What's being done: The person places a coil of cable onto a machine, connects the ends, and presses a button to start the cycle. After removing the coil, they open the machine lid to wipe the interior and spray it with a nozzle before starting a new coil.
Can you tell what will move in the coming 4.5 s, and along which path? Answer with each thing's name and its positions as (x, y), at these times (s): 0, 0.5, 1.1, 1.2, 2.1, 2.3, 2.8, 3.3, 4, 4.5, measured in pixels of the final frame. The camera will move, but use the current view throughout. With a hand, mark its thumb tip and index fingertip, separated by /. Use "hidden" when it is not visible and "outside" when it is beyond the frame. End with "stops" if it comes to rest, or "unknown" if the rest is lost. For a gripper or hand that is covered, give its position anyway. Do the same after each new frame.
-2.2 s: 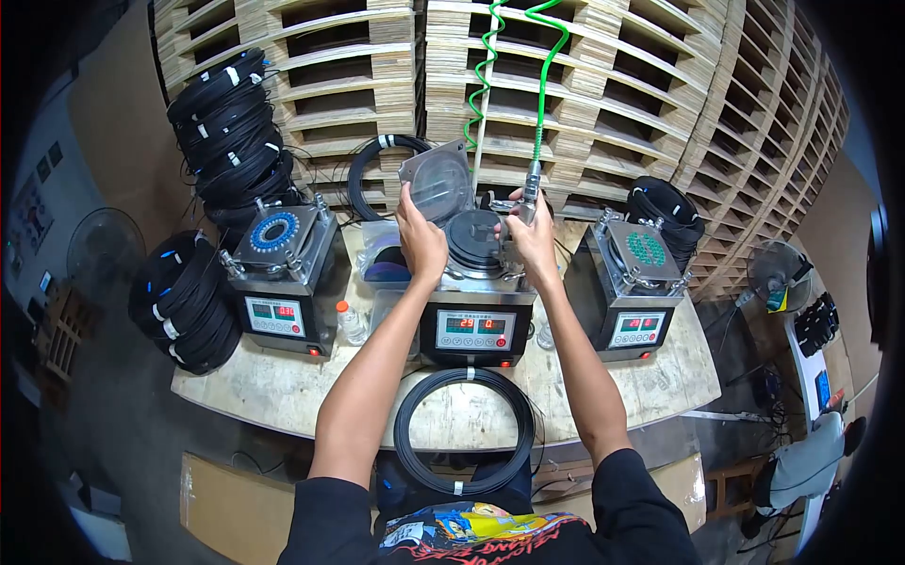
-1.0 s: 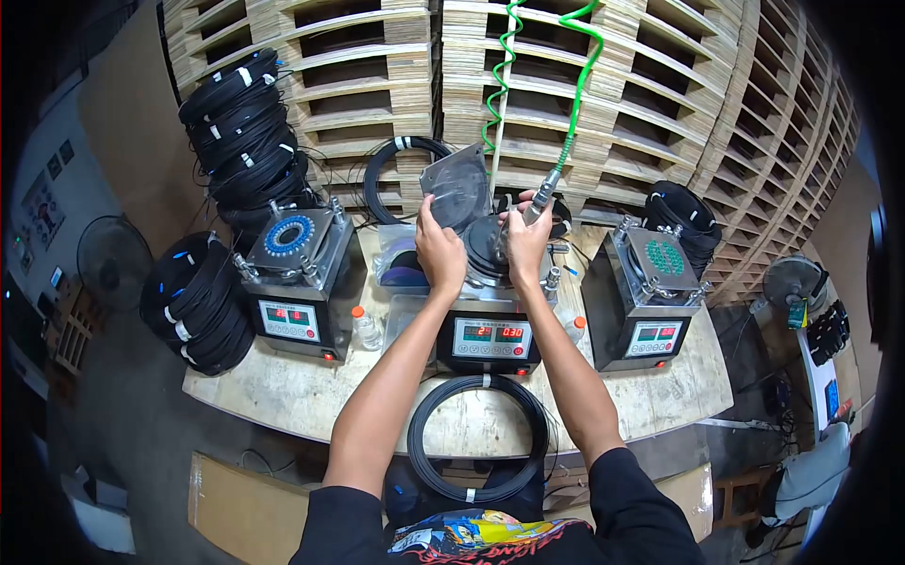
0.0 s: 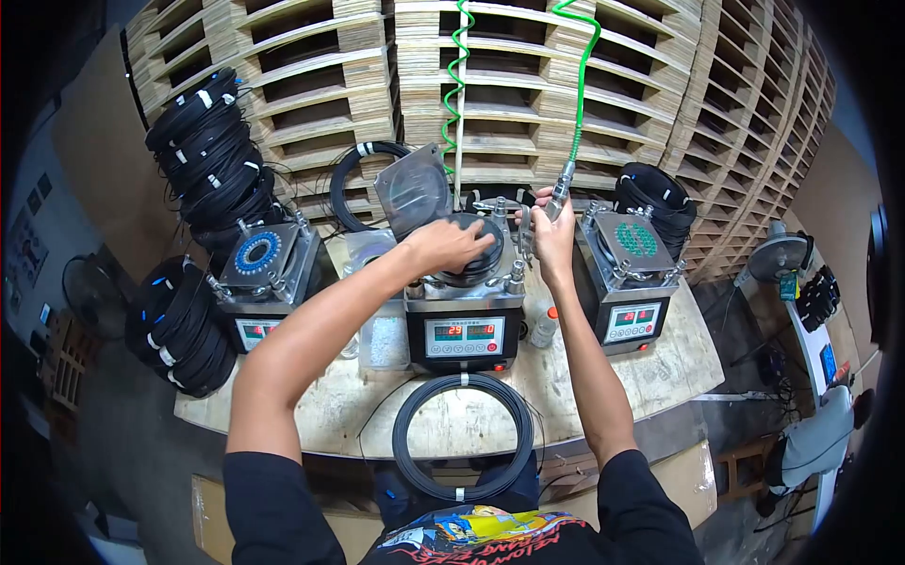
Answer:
air gun with green hose: (554, 203) (536, 196) (511, 202) (514, 203) (554, 192) (533, 163) (485, 145) (487, 160) stops
round black polishing pad: (474, 240) (464, 211) (439, 203) (458, 201) (473, 240) (466, 243) stops
clear bottle with orange cap: (546, 328) (546, 328) (546, 328) (546, 328) (546, 328) (546, 328) (546, 328) (546, 328) (546, 260) (475, 236)
left hand: (463, 255)/(484, 233) (451, 240)/(463, 224) (436, 225)/(440, 189) (442, 227)/(454, 198) (467, 251)/(470, 225) (452, 244)/(458, 227) (453, 246)/(461, 226) (422, 226)/(435, 198) (408, 235)/(405, 200) (406, 236)/(403, 203)
right hand: (534, 208)/(539, 194) (516, 203)/(521, 188) (495, 207)/(502, 195) (503, 207)/(511, 195) (540, 193)/(548, 179) (519, 161)/(526, 149) (483, 157)/(488, 139) (565, 273)/(562, 247) (538, 274)/(553, 252) (507, 229)/(483, 221)

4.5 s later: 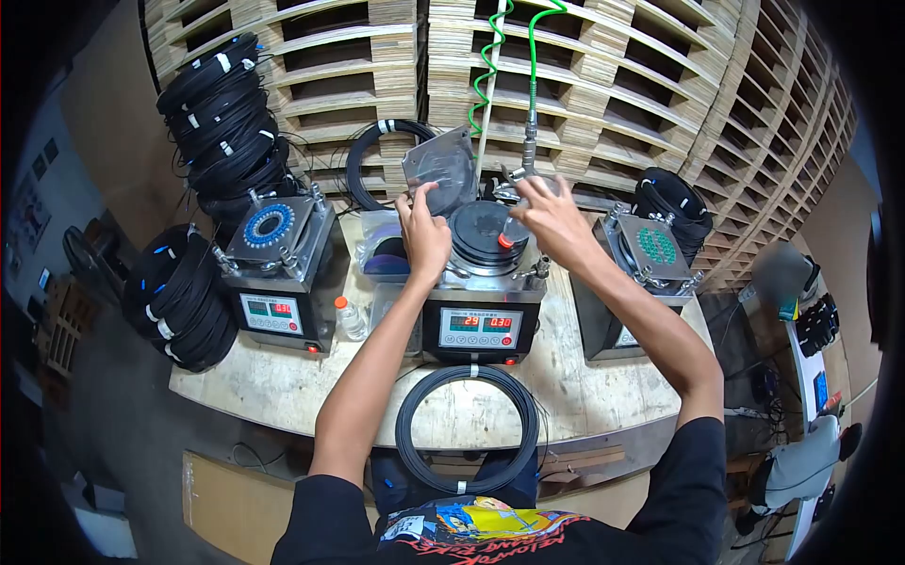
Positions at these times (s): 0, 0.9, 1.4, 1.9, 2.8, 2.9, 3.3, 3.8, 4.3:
square metal fixture plate with green sockets: (441, 169) (441, 170) (443, 170) (439, 171) (497, 196) (497, 196) (489, 217) (485, 231) (489, 233)
clear bottle with orange cap: (515, 229) (517, 215) (561, 228) (565, 329) stops
left hand: (431, 220)/(431, 185) (432, 222)/(430, 189) (430, 221)/(419, 191) (431, 214)/(413, 188) (445, 221)/(478, 184) (455, 227)/(463, 173) (455, 231)/(440, 192) (449, 238)/(434, 207) (454, 280)/(471, 203)
right hand: (539, 223)/(515, 213) (525, 208)/(516, 207) (549, 247)/(562, 220) (551, 331)/(574, 322) (532, 188)/(535, 192) (532, 195)/(535, 194) (525, 221)/(528, 199) (521, 228)/(529, 211) (515, 280)/(508, 226)

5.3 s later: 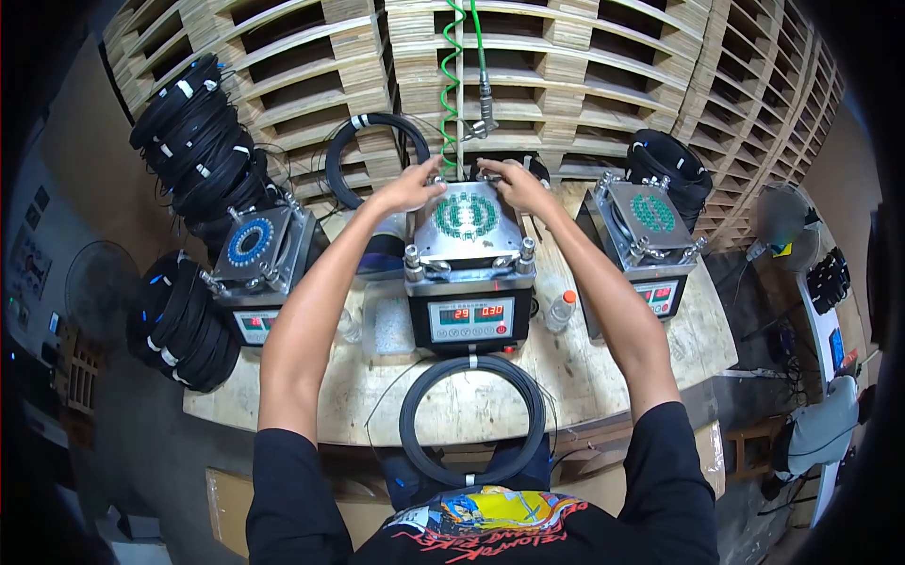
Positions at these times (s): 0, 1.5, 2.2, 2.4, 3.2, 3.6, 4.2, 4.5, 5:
black cable coil with blue connectors: (472, 421) (472, 433) (342, 409) (253, 341) (229, 293) (214, 308) (204, 318) (203, 315) (237, 302)
left hand: (446, 187)/(440, 156) (425, 410)/(413, 391) (287, 401)/(271, 385) (206, 332)/(194, 311) (195, 260)/(201, 245) (195, 318)/(203, 323) (191, 358)/(203, 362) (165, 343)/(165, 340) (185, 227)/(187, 219)
right hand: (498, 183)/(477, 163) (522, 406)/(534, 388) (368, 361)/(375, 337) (291, 289)/(300, 263) (283, 269)/(299, 262) (258, 336)/(259, 352) (226, 369)/(232, 363) (271, 355)/(282, 350) (313, 216)/(324, 200)

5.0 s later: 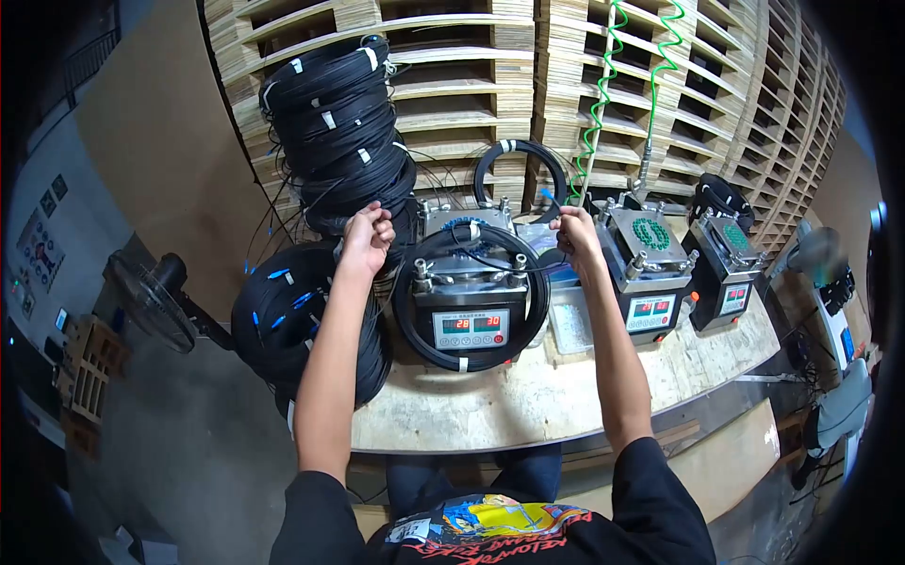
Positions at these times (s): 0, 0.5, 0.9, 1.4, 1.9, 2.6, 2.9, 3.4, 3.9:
left hand: (378, 208)/(379, 200) (412, 201)/(419, 204) (437, 198)/(438, 206) (442, 201)/(439, 201) (447, 211)/(446, 207) (452, 211)/(450, 208) (455, 212)/(457, 206) (454, 219)/(458, 213) (459, 216)/(463, 194)
right hand: (560, 220)/(560, 208) (496, 200)/(493, 194) (483, 211)/(485, 206) (485, 207)/(486, 207) (480, 210)/(475, 206) (479, 219)/(475, 214) (477, 220)/(475, 214) (478, 222)/(481, 212) (473, 187)/(482, 207)

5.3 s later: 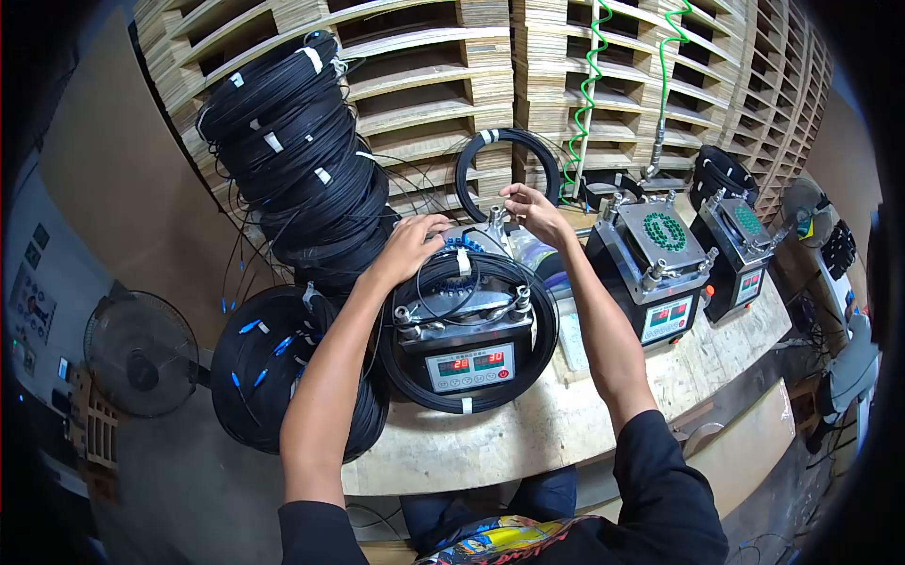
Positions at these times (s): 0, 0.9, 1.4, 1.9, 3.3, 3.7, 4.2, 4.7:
left hand: (441, 238)/(442, 221) (435, 192)/(439, 198) (415, 211)/(407, 222) (385, 205)/(389, 228) (368, 218)/(353, 198) (396, 348)/(374, 307) (425, 345)/(364, 301) (383, 337)/(376, 332)
right hand: (505, 208)/(500, 195) (512, 205)/(513, 197) (518, 251)/(516, 238) (522, 254)/(517, 241) (529, 259)/(521, 243) (527, 257)/(519, 247) (534, 266)/(527, 253) (541, 299)/(540, 277)

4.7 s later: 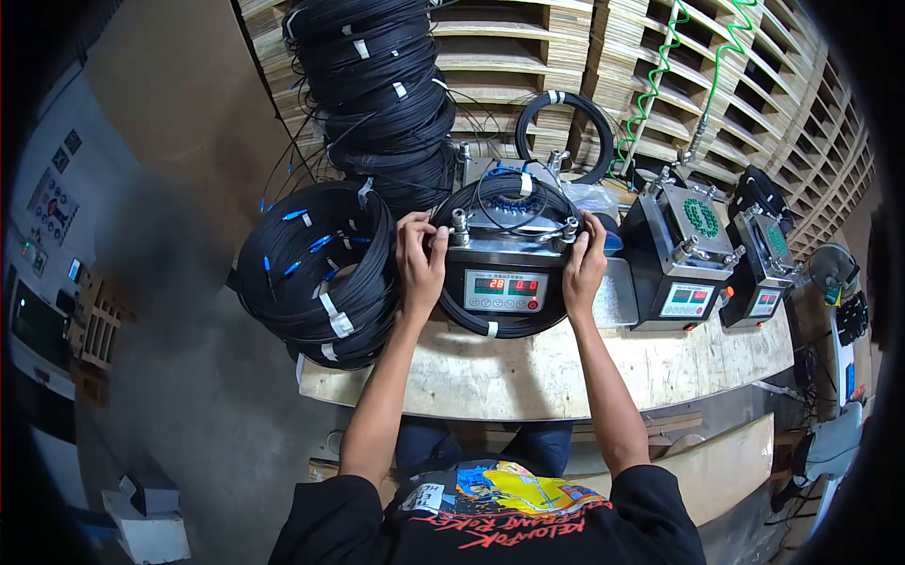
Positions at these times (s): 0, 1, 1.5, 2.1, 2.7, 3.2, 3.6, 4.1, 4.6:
left hand: (438, 232)/(431, 228) (445, 239)/(436, 240) (444, 217)/(441, 211) (440, 221)/(438, 213) (440, 223)/(438, 213) (450, 231)/(436, 211) (447, 237)/(435, 217) (446, 236)/(433, 217) (434, 231)/(426, 230)
right hand: (587, 234)/(589, 214) (583, 235)/(588, 218) (550, 243)/(584, 227) (588, 244)/(591, 249) (588, 244)/(597, 245) (589, 243)/(600, 233) (525, 310)/(583, 282) (526, 308)/(583, 280) (580, 264)/(598, 256)

